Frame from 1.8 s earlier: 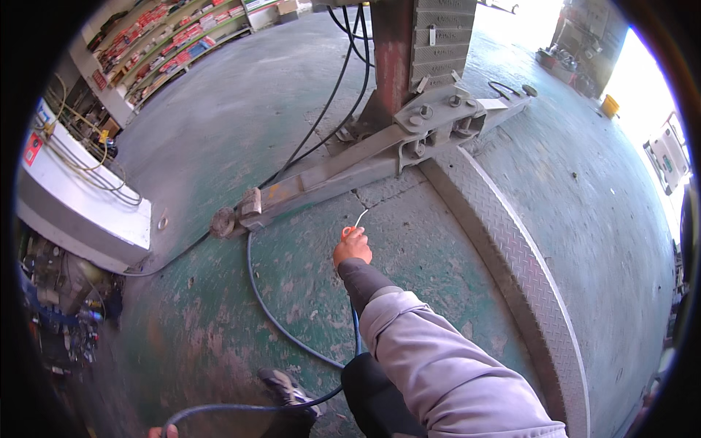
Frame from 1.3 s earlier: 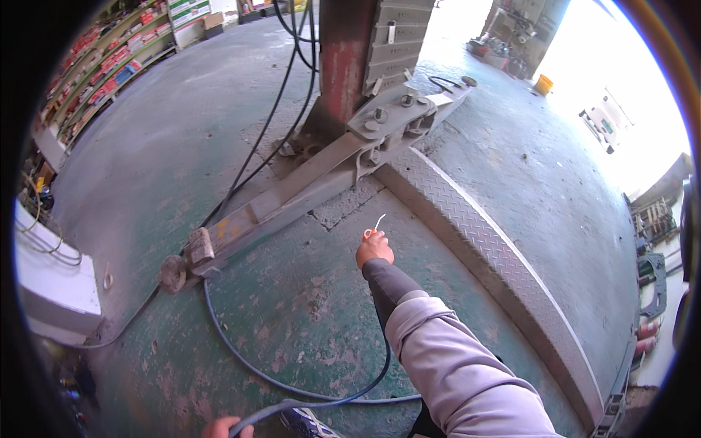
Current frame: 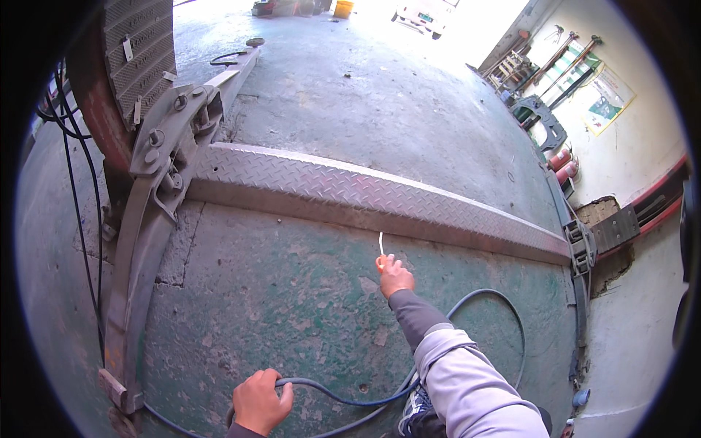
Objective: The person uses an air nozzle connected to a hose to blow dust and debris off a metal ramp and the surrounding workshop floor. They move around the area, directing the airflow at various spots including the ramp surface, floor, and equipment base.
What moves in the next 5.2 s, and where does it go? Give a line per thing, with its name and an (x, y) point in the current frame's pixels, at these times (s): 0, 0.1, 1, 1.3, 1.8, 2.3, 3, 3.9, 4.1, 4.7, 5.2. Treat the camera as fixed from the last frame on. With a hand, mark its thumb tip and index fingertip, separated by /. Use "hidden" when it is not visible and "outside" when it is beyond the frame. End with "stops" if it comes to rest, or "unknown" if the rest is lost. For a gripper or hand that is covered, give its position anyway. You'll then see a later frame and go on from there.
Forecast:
orange air blow gun: (381, 263) (363, 257) (321, 263) (360, 259) (295, 265) (283, 354) (373, 392) (504, 361) (511, 341) (494, 297) (480, 284)
blue air hose: (348, 402) (350, 400) (341, 402) (343, 402) (330, 408) (304, 426) (359, 407) (421, 420) (454, 410) (492, 390) (479, 378)
left hand: (291, 388)/(280, 384) (292, 386)/(281, 383) (283, 388)/(269, 386) (283, 387)/(269, 385) (272, 389)/(259, 386) (248, 387)/(236, 383) (332, 352)/(319, 347) (371, 359)/(357, 362) (389, 377)/(377, 386) (509, 401)/(502, 403) (482, 361)/(475, 361)
right hand: (384, 270)/(392, 256) (370, 265)/(374, 250) (326, 270)/(332, 255) (364, 265)/(373, 255) (302, 272)/(307, 254) (292, 362)/(293, 338) (381, 398)/(382, 378) (511, 353)/(503, 354) (521, 334)/(513, 334) (502, 289)/(493, 291) (487, 276)/(478, 277)

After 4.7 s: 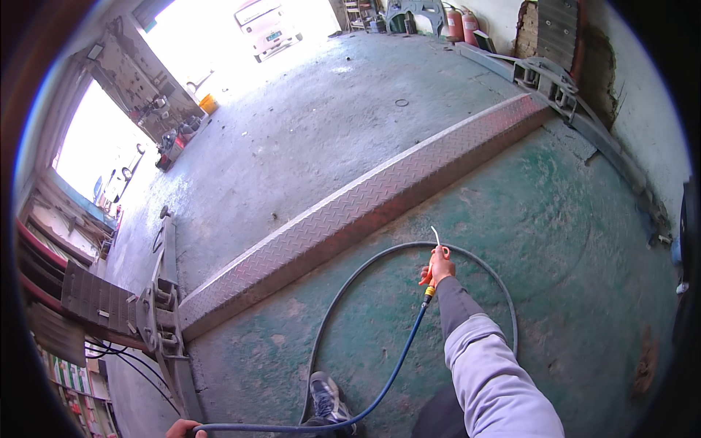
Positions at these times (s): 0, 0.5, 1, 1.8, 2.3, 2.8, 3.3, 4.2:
orange air blow gun: (437, 260) (401, 263) (350, 288) (243, 329) (190, 387) (170, 322) (175, 300) (249, 250)
blue air hose: (353, 420) (327, 409) (293, 426) outside outside (198, 383) (202, 370) (232, 376)
left hand: (203, 429)/(202, 429) (216, 402)/(214, 402) (200, 414)/(198, 417) outside outside (192, 394)/(192, 398) (227, 406)/(227, 410) (211, 424)/(209, 424)
right hand: (440, 245)/(432, 253) (403, 249)/(396, 256) (340, 284)/(348, 294) (247, 347)/(240, 316) (200, 387)/(188, 375) (172, 324)/(172, 312) (175, 302)/(178, 289) (252, 254)/(253, 238)

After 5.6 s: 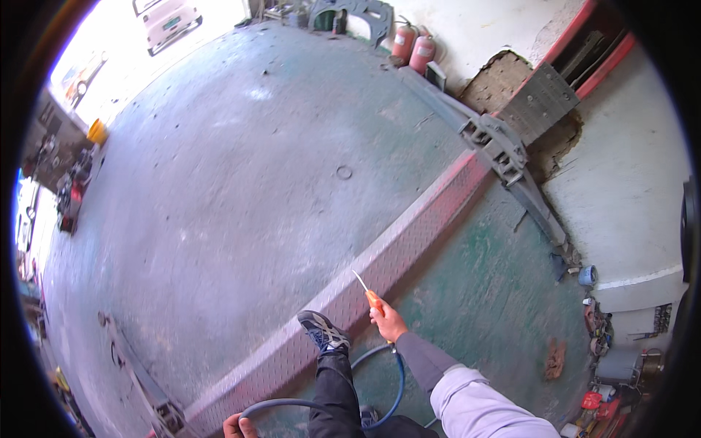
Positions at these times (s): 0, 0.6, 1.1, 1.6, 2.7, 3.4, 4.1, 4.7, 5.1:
orange air blow gun: (375, 301) (393, 272) (394, 218) (366, 166) (451, 155) (433, 140) (435, 97) (368, 123) (367, 119)
blue air hose: (307, 404) (345, 296) (368, 242) (343, 221) (373, 203) (390, 190) (402, 153) (363, 172) (356, 166)
left hand: (242, 420)/(242, 416) (288, 222)/(285, 225) (322, 190)/(319, 191) (299, 163)/(296, 163) (302, 167)/(299, 165) (334, 139)/(330, 138) (355, 106)/(351, 104) (323, 107)/(318, 107) (326, 102)/(322, 102)
right hand: (371, 309)/(371, 301) (397, 267)/(390, 276) (396, 212)/(390, 223) (364, 162)/(360, 171) (453, 151)/(447, 155) (431, 138)/(426, 145) (431, 95)/(430, 103) (365, 120)/(363, 128) (364, 116)/(362, 124)

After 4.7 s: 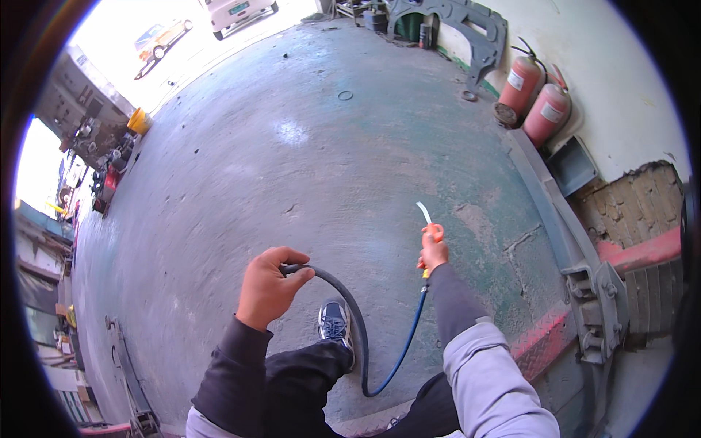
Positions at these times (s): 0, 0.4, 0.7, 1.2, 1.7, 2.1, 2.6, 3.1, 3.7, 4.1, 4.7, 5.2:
orange air blow gun: (433, 235) (434, 227) (451, 212) (540, 196) (514, 122) (484, 64) (467, 47) (436, 49) (440, 50) (440, 80) (422, 89) (405, 103)
blue air hose: (366, 381) (360, 365) (435, 300) (443, 297) (419, 226) (425, 168) (436, 129) (429, 133) (424, 134) (420, 157) (409, 167) (387, 202)
left hand: (310, 272)/(304, 262) (321, 256)/(317, 248) (388, 206)/(384, 199) (424, 178)/(420, 178) (348, 156)/(346, 155) (306, 165)/(303, 162) (308, 157)/(303, 157) (303, 150)/(299, 149) (311, 147)/(305, 144) (308, 149)/(302, 146) (310, 164)/(303, 160) (296, 176)/(290, 173)
right hand: (429, 231)/(423, 241) (429, 223)/(423, 232) (450, 206)/(445, 217) (535, 192)/(530, 206) (508, 120)/(505, 128) (477, 68)/(486, 72) (461, 49)/(468, 54) (432, 50)/(438, 56) (434, 51)/(436, 58) (436, 79)/(439, 85) (417, 89)/(424, 94) (398, 102)/(402, 105)

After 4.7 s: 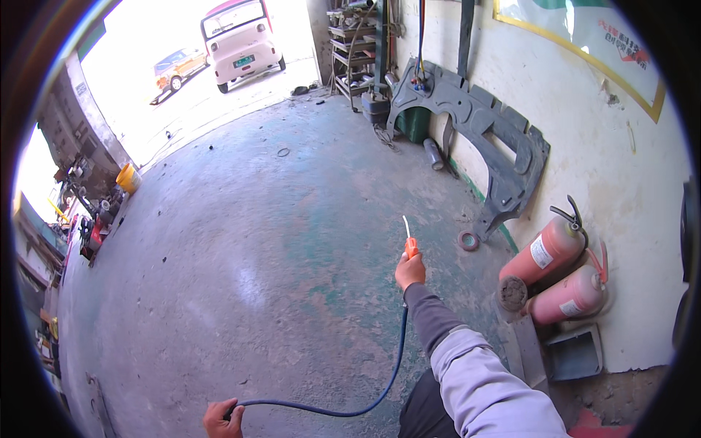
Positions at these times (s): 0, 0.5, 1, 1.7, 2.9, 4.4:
orange air blow gun: (412, 250) (385, 271) (338, 338) (263, 381) outside outside
blue air hose: (356, 413) (328, 437) (264, 433) outside outside (168, 425)
left hand: (242, 410)/(234, 403) (231, 411)/(225, 406) (223, 409)/(219, 403) (224, 417)/(220, 406) outside outside
right hand: (405, 253)/(414, 255) (376, 272)/(383, 271) (330, 339)/(332, 335) (258, 370)/(258, 370) (178, 432)/(182, 411) (146, 427)/(156, 418)

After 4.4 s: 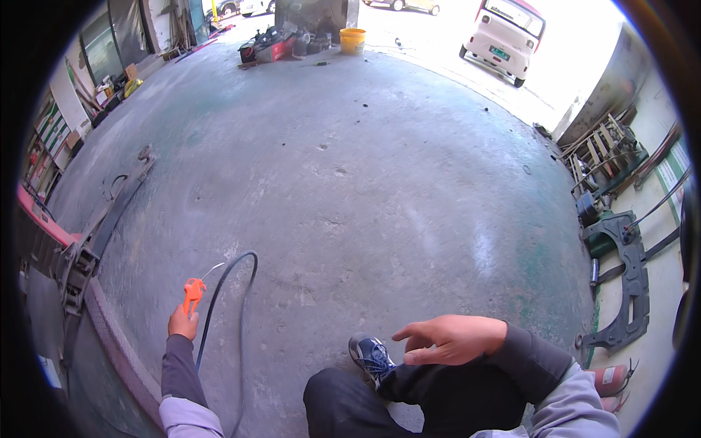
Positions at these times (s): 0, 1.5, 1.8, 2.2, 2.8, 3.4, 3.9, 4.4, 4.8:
orange air blow gun: (193, 296) (167, 125) (180, 86) (219, 58) (224, 72) (244, 71) (254, 86) (274, 147) (346, 97)
blue air hose: (245, 296) (145, 174) (168, 123) (193, 79) (189, 86) (204, 83) (210, 78) (229, 120) (286, 83)
left hand: (194, 314)/(186, 314) (170, 134)/(167, 136) (182, 91)/(179, 93) (218, 63)/(215, 63) (223, 76)/(219, 77) (238, 75)/(235, 75) (238, 87)/(243, 86) (222, 111)/(227, 117) (269, 86)/(263, 89)
right hand: (407, 358)/(398, 339) (239, 130)/(250, 140) (233, 104)/(241, 116) (251, 74)/(255, 84) (230, 82)/(234, 93) (241, 87)/(243, 99) (255, 77)/(249, 88) (288, 149)/(279, 147) (346, 92)/(346, 96)

